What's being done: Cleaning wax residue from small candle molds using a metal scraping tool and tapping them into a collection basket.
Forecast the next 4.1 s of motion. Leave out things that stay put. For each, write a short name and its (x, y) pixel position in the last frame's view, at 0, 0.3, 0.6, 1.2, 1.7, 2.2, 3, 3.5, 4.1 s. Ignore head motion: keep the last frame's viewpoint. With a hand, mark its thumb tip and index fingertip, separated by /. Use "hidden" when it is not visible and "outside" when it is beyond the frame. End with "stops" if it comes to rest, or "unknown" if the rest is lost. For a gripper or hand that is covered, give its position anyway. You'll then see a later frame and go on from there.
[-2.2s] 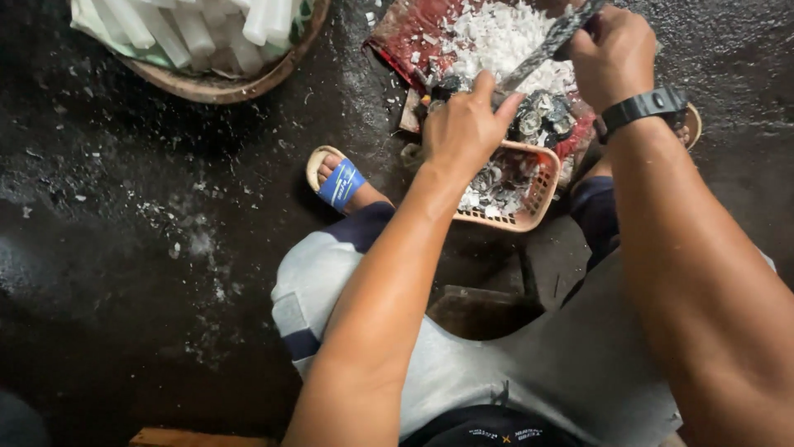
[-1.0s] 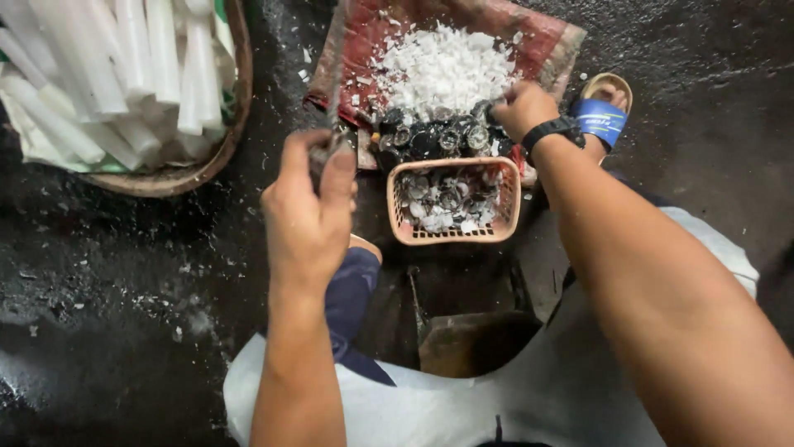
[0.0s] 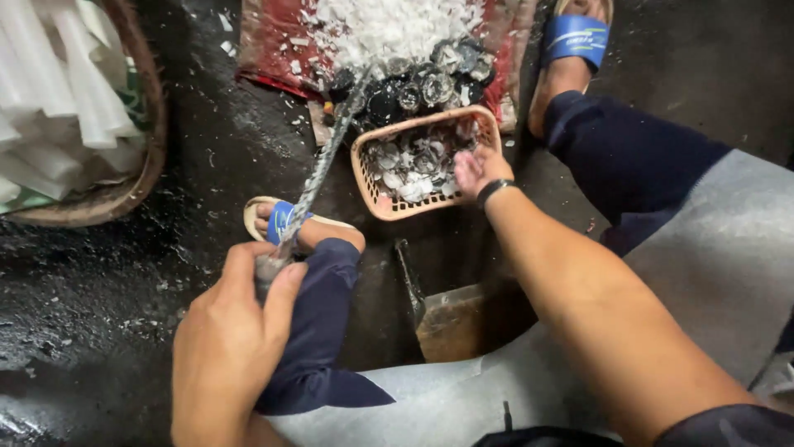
metal scraping knife: (315, 184) (358, 153) (359, 151) (317, 142) (446, 84) (447, 72) (391, 69) (347, 59) (385, 62)
small wax-coated metal candle mold: hidden hidden (452, 149) (435, 129) (418, 45) (465, 14) (415, 24) (407, 36) (401, 33)
left hand: (296, 272)/(267, 261) (329, 243)/(295, 229) (336, 230)/(305, 229) (328, 219)/(298, 198) (428, 192)/(395, 159) (438, 165)/(410, 141) (393, 130)/(357, 130) (355, 122)/(339, 129) (379, 132)/(356, 130)
right hand: (476, 152)/(468, 153) (470, 125)/(468, 118) (452, 153)/(450, 147) (412, 137)/(425, 121) outside outside outside/(400, 5) (404, 29)/outside (396, 46)/outside

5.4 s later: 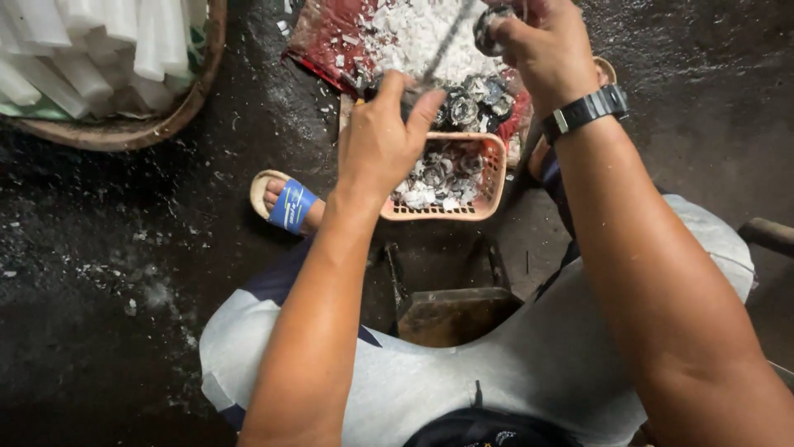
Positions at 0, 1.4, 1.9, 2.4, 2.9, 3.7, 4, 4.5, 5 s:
metal scraping knife: (440, 52) (508, 57) (477, 58) (454, 56) (435, 53) (453, 60) (447, 64) (427, 63) (374, 29)
small wax-coated metal candle mold: (494, 30) (524, 8) (513, 22) (492, 29) (494, 25) (486, 30) (486, 36) (489, 37) (490, 63)
left hand: (436, 95)/(415, 101) (481, 120)/(462, 108) (465, 107)/(429, 90) (446, 86)/(434, 93) (430, 94)/(402, 91) (445, 106)/(412, 101) (437, 106)/(410, 103) (425, 99)/(402, 103) (387, 65)/(367, 55)
right hand: (493, 23)/outside outside outside (491, 18)/outside (487, 28)/(496, 23) (478, 38)/(478, 15) (477, 50)/(489, 22) (484, 37)/(479, 28) (482, 58)/(479, 60)

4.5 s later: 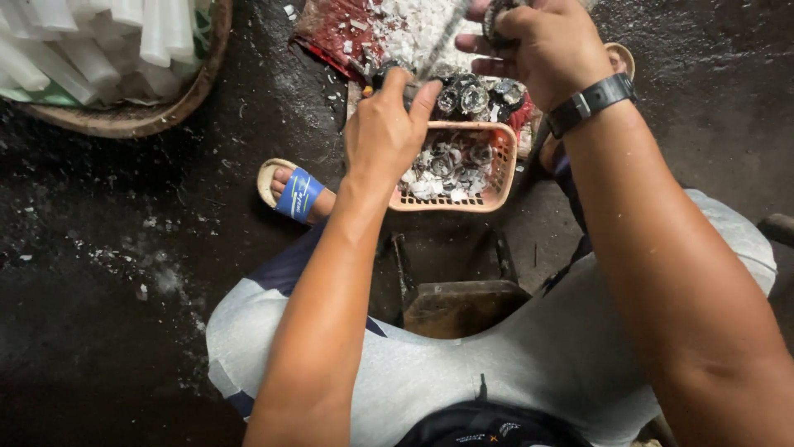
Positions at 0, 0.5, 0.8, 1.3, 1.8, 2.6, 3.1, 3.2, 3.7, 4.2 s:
metal scraping knife: (437, 50) (383, 14) (303, 27) outside outside (403, 115) (568, 131) (568, 127) (534, 120) (502, 88)
small wax-coated metal candle mold: (501, 22) (501, 50) (444, 104) hidden hidden hidden hidden hidden hidden hidden
larger black round candle mold: hidden hidden hidden hidden (428, 150) (501, 154) (552, 98) (552, 93) (539, 93) (529, 93)
left hand: (434, 87)/(410, 92) (396, 51)/(376, 41) (329, 45)/(314, 29) (375, 51)/(359, 53) (373, 64)/(360, 56) (376, 233)/(357, 188) (497, 218)/(475, 187) (498, 210)/(475, 183) (488, 182)/(459, 160) (468, 156)/(441, 143)
right hand: (496, 22)/(491, 13) (494, 45)/(490, 47) (455, 103)/(454, 107) (454, 157)/(462, 155) (429, 151)/(441, 151) (492, 152)/(500, 148) (596, 87)/(542, 39) (610, 68)/(539, 40) (581, 44)/(525, 57) (568, 44)/(520, 60)

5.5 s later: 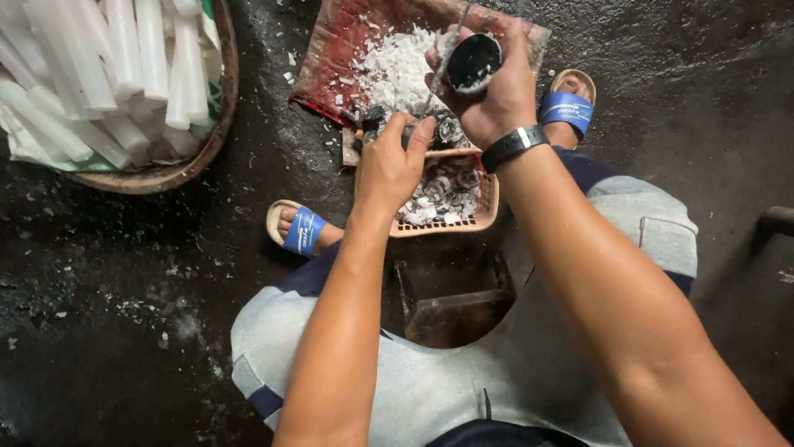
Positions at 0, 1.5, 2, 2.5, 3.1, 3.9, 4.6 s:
metal scraping knife: (438, 77) (456, 78) (452, 81) (435, 83) (455, 87) (460, 94) (432, 95)
larger black round candle mold: (473, 63) (492, 34) (491, 38) (489, 30) (478, 32) (486, 52) (470, 75)
left hand: (428, 122)/(415, 131) (441, 131)/(423, 129) (432, 126)/(420, 134) (425, 126)/(412, 133) (445, 135)/(432, 128) (451, 137)/(426, 135) (422, 133)/(401, 129)
right hand: (516, 20)/(467, 25) (507, 5)/(485, 2) outside/(478, 5) (502, 14)/(495, 7) outside (506, 15)/(474, 26) (489, 59)/(494, 57)

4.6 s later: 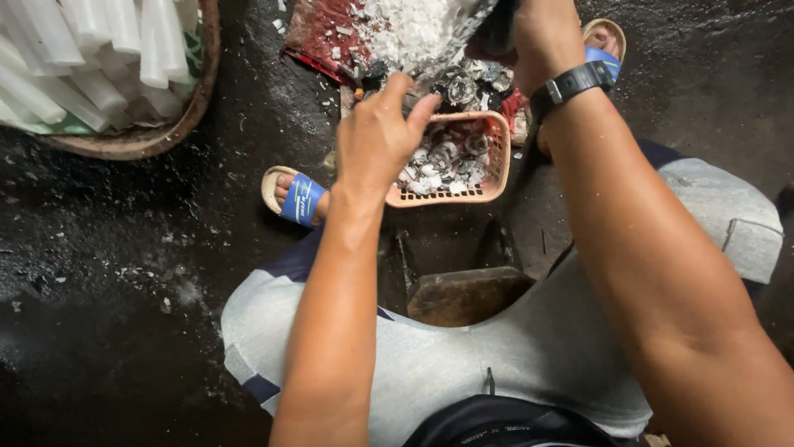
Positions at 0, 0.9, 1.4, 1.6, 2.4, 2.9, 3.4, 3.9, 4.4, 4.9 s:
metal scraping knife: (449, 52) outside (430, 28) (410, 4) (484, 57) (535, 40) (512, 40) (487, 32) (446, 17) (438, 20)
larger black round candle mold: (494, 27) outside (581, 5) outside outside outside outside (564, 0) outside outside
left hand: (436, 98)/(411, 92) (481, 142)/(452, 79) (422, 134)/(404, 116) (417, 147)/(395, 110) (483, 152)/(454, 115) (505, 141)/(476, 115) (477, 121)/(455, 102) (450, 116)/(428, 96) (439, 93)/(413, 94) (428, 96)/(398, 89)
right hand: (517, 8)/(524, 5) outside outside outside outside outside outside outside outside outside

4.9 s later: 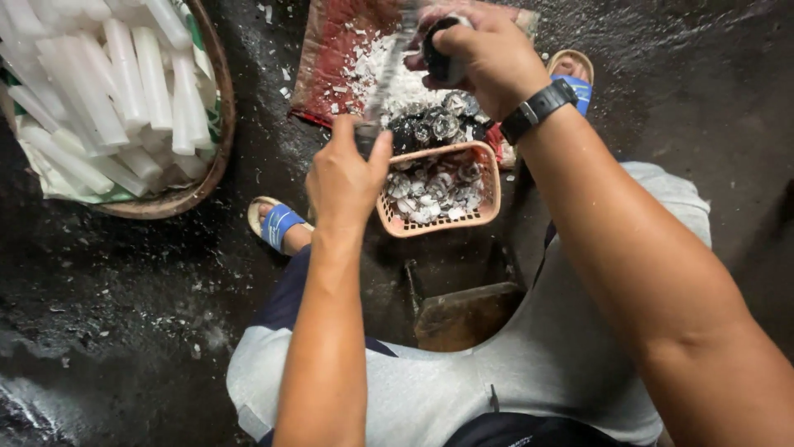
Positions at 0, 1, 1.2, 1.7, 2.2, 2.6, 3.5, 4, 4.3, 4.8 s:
metal scraping knife: (387, 77) (387, 65) (398, 68) (403, 75) (448, 82) (433, 81) (381, 74) (407, 84) (408, 83) (404, 71)
larger black round candle mold: (445, 50) (443, 30) (431, 48) (446, 9) (462, 21) (464, 33) (445, 37) (437, 38) (437, 63) (446, 56)
left hand: (388, 135)/(364, 133) (389, 133)/(370, 129) (396, 137)/(376, 130) (409, 138)/(387, 130) (440, 146)/(419, 132) (423, 138)/(404, 128) (389, 128)/(372, 133) (405, 136)/(376, 133) (402, 138)/(380, 141) (405, 128)/(388, 131)
right hand: (439, 39)/(429, 20) (442, 34)/(440, 8) (433, 55)/(428, 33) outside outside outside/(449, 10) (453, 36)/(452, 17) (440, 49)/(425, 16) (439, 65)/(433, 41) (453, 50)/(447, 27)

